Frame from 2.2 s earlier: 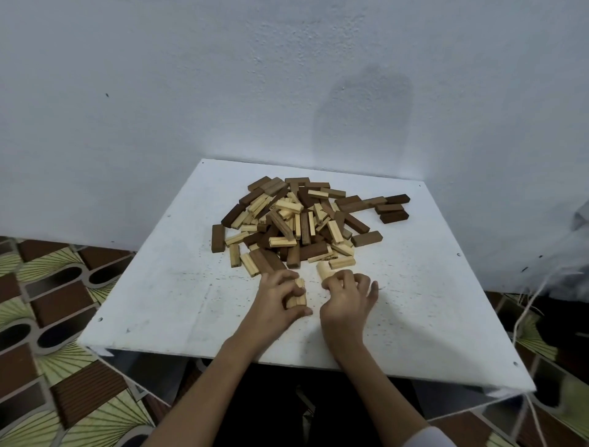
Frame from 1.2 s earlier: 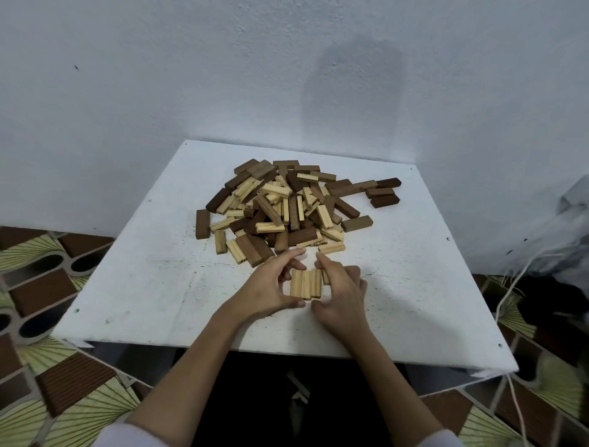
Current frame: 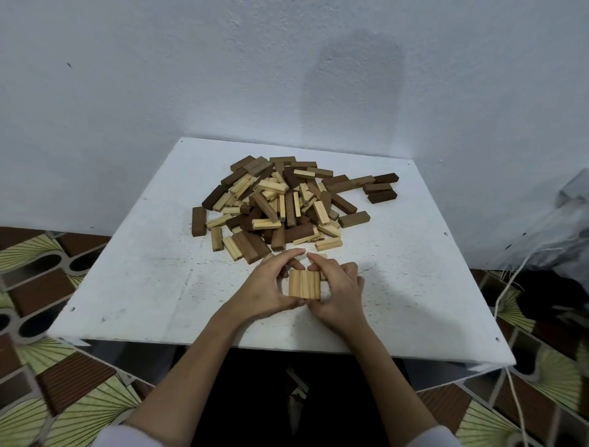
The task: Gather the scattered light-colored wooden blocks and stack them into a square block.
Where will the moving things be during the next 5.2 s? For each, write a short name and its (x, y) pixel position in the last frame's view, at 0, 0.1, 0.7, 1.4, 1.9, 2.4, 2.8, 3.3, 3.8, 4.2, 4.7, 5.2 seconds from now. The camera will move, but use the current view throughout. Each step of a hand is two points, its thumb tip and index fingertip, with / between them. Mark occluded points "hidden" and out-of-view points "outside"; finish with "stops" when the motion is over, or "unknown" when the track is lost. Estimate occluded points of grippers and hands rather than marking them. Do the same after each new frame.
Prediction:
row of light wooden blocks: (232, 248) (232, 248) (232, 248) (232, 248) (232, 248) (232, 248) (222, 250) (230, 276) (233, 280) (236, 282) stops
light wooden block: hidden hidden hidden (337, 271) (342, 270) (239, 276) (243, 274) (241, 275) stops
left hand: (305, 301)/(306, 249) (305, 301)/(306, 249) (306, 301)/(306, 249) (291, 295)/(302, 248) (274, 276)/(286, 253) (213, 254)/(223, 236) (209, 257)/(221, 249) (205, 271)/(227, 261) (226, 293)/(241, 245) (240, 297)/(239, 245) stops
right hand: (306, 294)/(309, 251) (306, 294)/(309, 251) (303, 295)/(306, 252) (339, 274)/(335, 252) (334, 276)/(349, 253) (249, 287)/(238, 256) (255, 296)/(244, 280) (261, 291)/(248, 267) (266, 297)/(247, 259) (271, 291)/(256, 258) (268, 292)/(259, 264) (268, 291)/(259, 265)

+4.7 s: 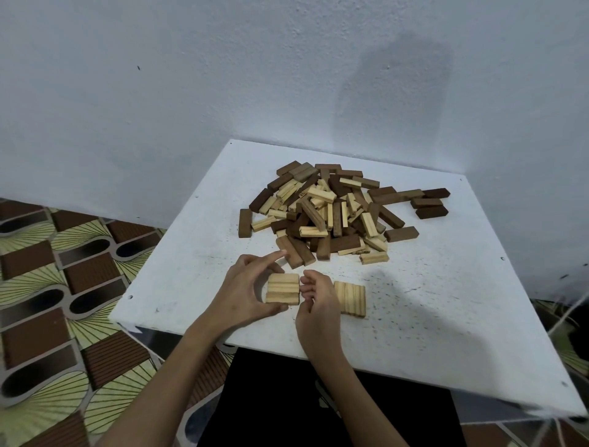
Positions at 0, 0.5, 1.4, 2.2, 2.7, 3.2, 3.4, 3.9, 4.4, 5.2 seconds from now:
row of light wooden blocks: (283, 288) (283, 289) (282, 288) (354, 288) (352, 295) stops
light wooden block: (283, 278) (284, 279) (282, 278) (354, 278) (353, 286) stops
left hand: (287, 305)/(288, 250) (287, 305)/(288, 252) (285, 302)/(284, 248) (359, 306)/(360, 248) (356, 315)/(355, 255) (350, 313)/(350, 256) (362, 317)/(351, 258) (352, 313)/(332, 260) (350, 310)/(330, 262) (342, 311)/(321, 282)
right hand: (312, 301)/(304, 272) (312, 301)/(304, 273) (311, 300)/(299, 273) (347, 303)/(363, 262) (352, 310)/(361, 269) (353, 311)/(361, 268) (349, 312)/(366, 270) (353, 316)/(373, 270) (361, 314)/(371, 270) (364, 311)/(368, 270)

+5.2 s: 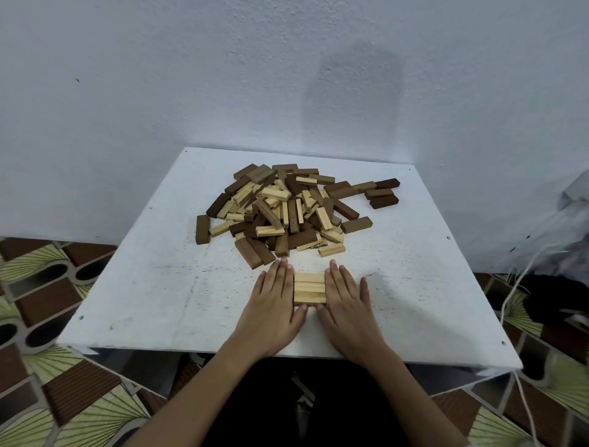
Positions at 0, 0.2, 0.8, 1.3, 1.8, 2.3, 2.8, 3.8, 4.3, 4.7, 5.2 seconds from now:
row of light wooden blocks: (270, 231) (270, 231) (270, 231) (270, 231) (270, 231) (270, 231) (270, 231) (270, 229) (242, 241) (227, 280) (240, 271)
left hand: (303, 304)/(283, 279) (302, 306)/(284, 281) (306, 300)/(288, 265) (304, 302)/(288, 266) (303, 302)/(289, 260) (301, 301)/(290, 258) (300, 302)/(291, 258) (269, 229)/(272, 211) (243, 238)/(240, 223) (229, 280)/(223, 265) (231, 288)/(248, 269)
right hand: (320, 301)/(326, 262) (321, 300)/(325, 262) (320, 301)/(325, 263) (319, 301)/(324, 263) (321, 301)/(325, 263) (322, 301)/(325, 263) (323, 301)/(325, 263) (335, 221)/(337, 205) (287, 212)/(296, 218) (245, 282)/(255, 273) (253, 266)/(258, 250)

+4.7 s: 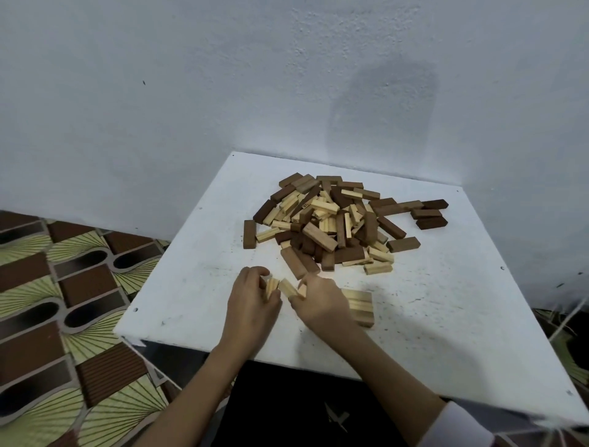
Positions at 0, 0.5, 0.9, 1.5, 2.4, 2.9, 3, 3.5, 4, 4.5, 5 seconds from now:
row of light wooden blocks: (273, 288) (287, 281) (286, 290) (287, 298) (287, 302) (287, 303) (286, 302) (286, 299) (361, 298) (360, 303) (360, 304)
left hand: (275, 288)/(271, 272) (277, 297)/(295, 279) (261, 294)/(278, 288) (260, 300)/(278, 274) (284, 314)/(285, 266) (285, 316)/(284, 266) (284, 315)/(283, 266) (287, 313)/(283, 265) (356, 315)/(359, 259) (358, 324)/(352, 269) (355, 323)/(350, 266)
right hand: (292, 292)/(301, 284) (301, 277)/(306, 261) (293, 280)/(295, 277) (312, 298)/(299, 285) (293, 313)/(290, 277) (291, 314)/(288, 279) (290, 315)/(288, 279) (286, 308)/(287, 266) (351, 313)/(359, 269) (352, 319)/(362, 272) (359, 320)/(371, 271)

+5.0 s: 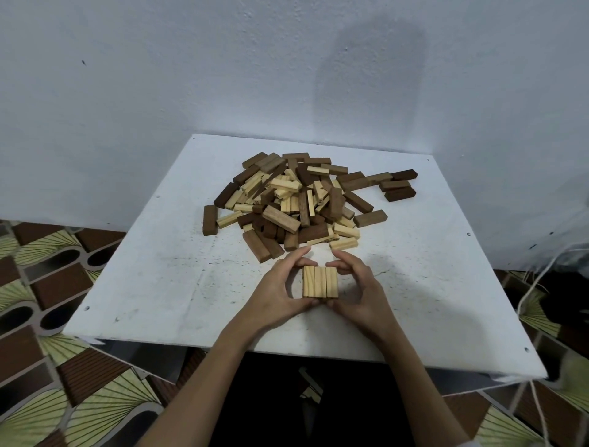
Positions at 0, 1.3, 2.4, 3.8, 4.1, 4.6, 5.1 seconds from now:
left hand: (319, 302)/(311, 245) (319, 303)/(308, 245) (327, 300)/(300, 250) (317, 297)/(302, 252) (306, 299)/(300, 251) (267, 232)/(277, 205) (274, 226)/(280, 212)
right hand: (320, 298)/(333, 248) (314, 299)/(331, 249) (322, 297)/(337, 251) (323, 294)/(339, 251) (327, 293)/(339, 249) (349, 248)/(343, 228) (346, 245)/(346, 235)

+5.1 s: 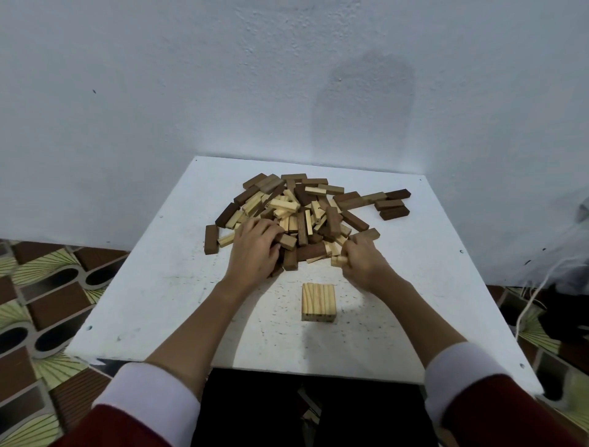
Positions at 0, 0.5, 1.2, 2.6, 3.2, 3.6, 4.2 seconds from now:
row of light wooden blocks: (341, 260) (340, 245) (339, 241) (251, 284) (248, 287) stops
brown wooden block: (283, 240) (251, 230) (234, 251) stops
left hand: (274, 245)/(279, 231) (247, 237)/(241, 228) (315, 253)/(320, 238) (243, 291)/(255, 285) (247, 295)/(246, 283) (234, 297)/(246, 285) (227, 303)/(244, 291)
right hand: (344, 262)/(343, 253) (335, 249)/(336, 237) (332, 250)/(331, 239) (253, 274)/(263, 266) (255, 286)/(261, 269) (266, 288)/(262, 274) (270, 292)/(261, 282)

